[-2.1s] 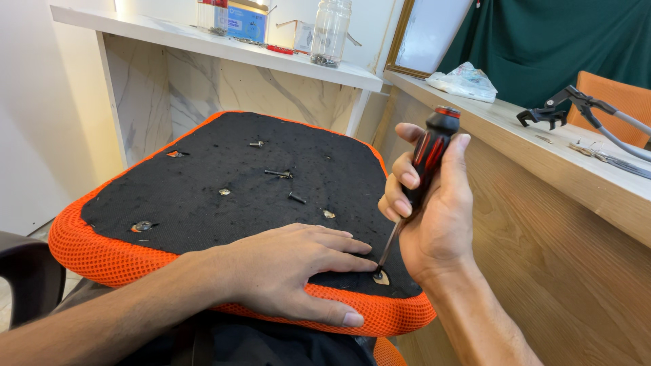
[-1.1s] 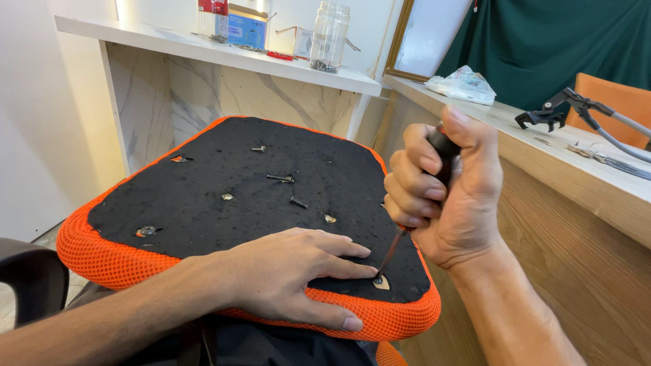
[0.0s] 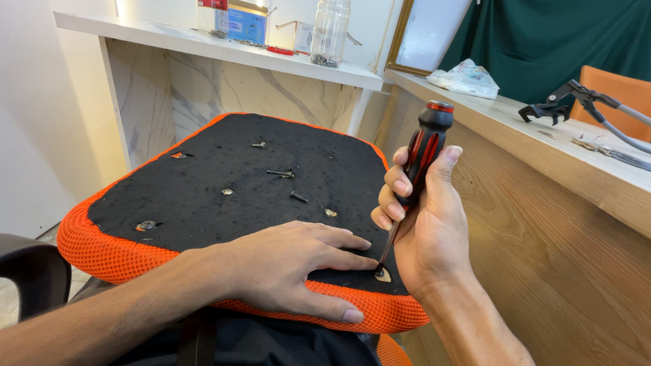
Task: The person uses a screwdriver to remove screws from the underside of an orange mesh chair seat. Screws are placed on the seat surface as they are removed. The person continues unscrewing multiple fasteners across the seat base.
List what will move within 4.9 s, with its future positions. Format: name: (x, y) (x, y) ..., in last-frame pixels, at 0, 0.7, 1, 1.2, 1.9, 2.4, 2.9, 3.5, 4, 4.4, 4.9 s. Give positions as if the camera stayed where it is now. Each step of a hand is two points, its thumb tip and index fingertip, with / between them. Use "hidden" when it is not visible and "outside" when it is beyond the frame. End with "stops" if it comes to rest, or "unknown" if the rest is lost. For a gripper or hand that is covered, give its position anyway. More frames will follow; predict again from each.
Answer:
red and black screwdriver: (415, 175) (419, 178) (435, 185) (425, 181) (451, 182) (405, 175) (422, 175) stops
left hand: (351, 320)/(371, 269) (350, 321)/(372, 265) (352, 321)/(370, 263) (350, 323)/(368, 262) (349, 323)/(368, 262) (350, 322)/(367, 260) (349, 324)/(370, 265) (347, 322)/(368, 265) (346, 323)/(363, 256) (351, 307)/(363, 255) (347, 270)/(350, 239)
right hand: (466, 142)/(398, 159) (439, 145)/(416, 155) (503, 106)/(453, 120) (464, 103)/(434, 131) (529, 108)/(447, 155) (451, 140)/(400, 147) (471, 138)/(407, 149) (454, 141)/(411, 158) (464, 146)/(412, 151) (468, 142)/(406, 149) (466, 143)/(417, 161)

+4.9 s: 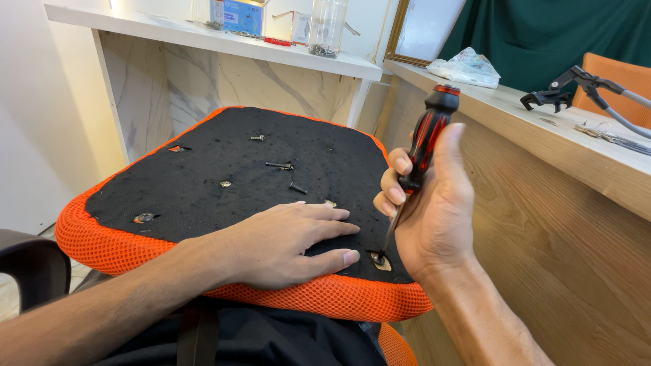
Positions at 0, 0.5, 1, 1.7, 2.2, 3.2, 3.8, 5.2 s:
small dark screw: (379, 259) (380, 261) (386, 270) (374, 257) (372, 250) stops
left hand: (348, 261)/(350, 230) (349, 265)/(350, 233) (329, 334)/(358, 245) (319, 319)/(348, 237) (307, 311)/(344, 233) (316, 317)/(351, 240) (312, 319)/(357, 245) (329, 304)/(359, 248)
right hand: (466, 130)/(417, 150) (470, 133)/(411, 140) (466, 131)/(408, 135) (474, 134)/(424, 130) (475, 134)/(427, 139) (469, 138)/(406, 146) (471, 139)/(422, 151) (452, 136)/(395, 146)

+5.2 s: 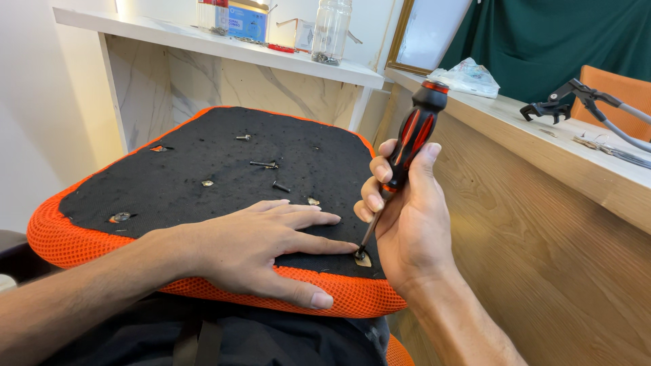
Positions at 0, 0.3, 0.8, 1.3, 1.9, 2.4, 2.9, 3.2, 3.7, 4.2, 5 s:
right hand: (442, 140)/(386, 149) (443, 142)/(386, 150) (454, 145)/(397, 151) (445, 143)/(394, 149) (435, 138)/(396, 153) (447, 138)/(392, 146) (450, 143)/(403, 154) (453, 141)/(396, 154) (450, 133)/(393, 147) (451, 138)/(401, 149) (456, 133)/(397, 144)

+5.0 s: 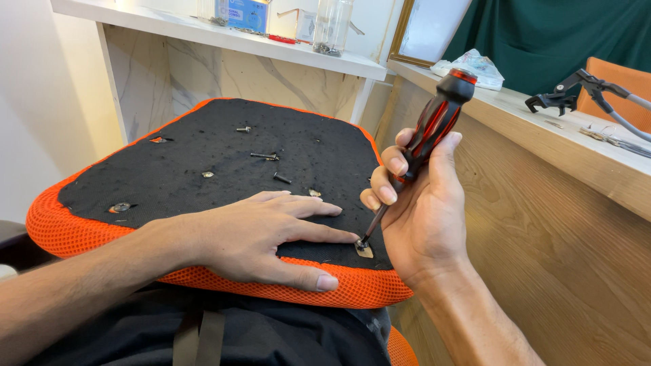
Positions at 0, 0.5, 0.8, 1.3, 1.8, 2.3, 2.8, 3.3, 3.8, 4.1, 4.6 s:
right hand: (465, 127)/(404, 138) (459, 133)/(410, 144) (463, 136)/(411, 141) (451, 138)/(408, 141) (458, 133)/(405, 139) (466, 131)/(407, 140) (457, 135)/(419, 142) (461, 132)/(403, 139) (453, 134)/(411, 139) (464, 135)/(409, 142) (470, 128)/(406, 138)

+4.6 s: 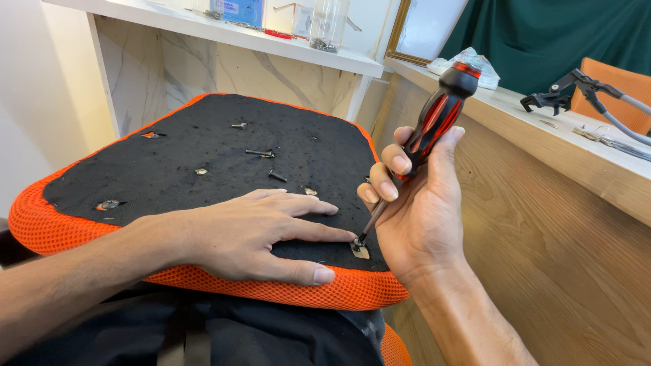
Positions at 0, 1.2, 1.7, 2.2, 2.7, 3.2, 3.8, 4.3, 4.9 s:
right hand: (469, 123)/(403, 134) (463, 130)/(407, 140) (454, 125)/(396, 133) (469, 127)/(405, 135) (465, 126)/(403, 133) (471, 123)/(410, 129) (472, 125)/(414, 134) (461, 125)/(404, 131) (458, 125)/(402, 134)

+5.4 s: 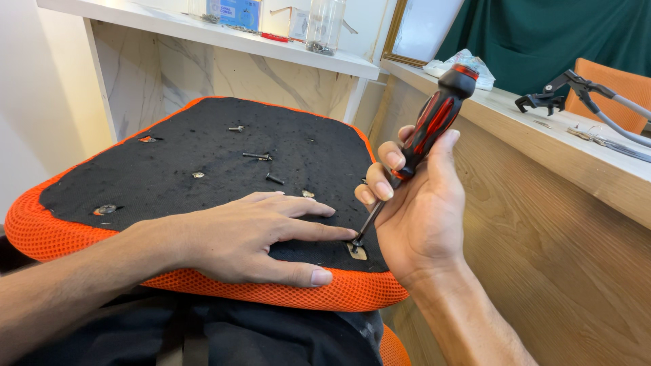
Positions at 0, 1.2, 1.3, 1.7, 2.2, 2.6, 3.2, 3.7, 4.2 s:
red and black screwdriver: (417, 146) (422, 147) (420, 146) (420, 145) (420, 147) (423, 148) (425, 151) (421, 148) (434, 149)

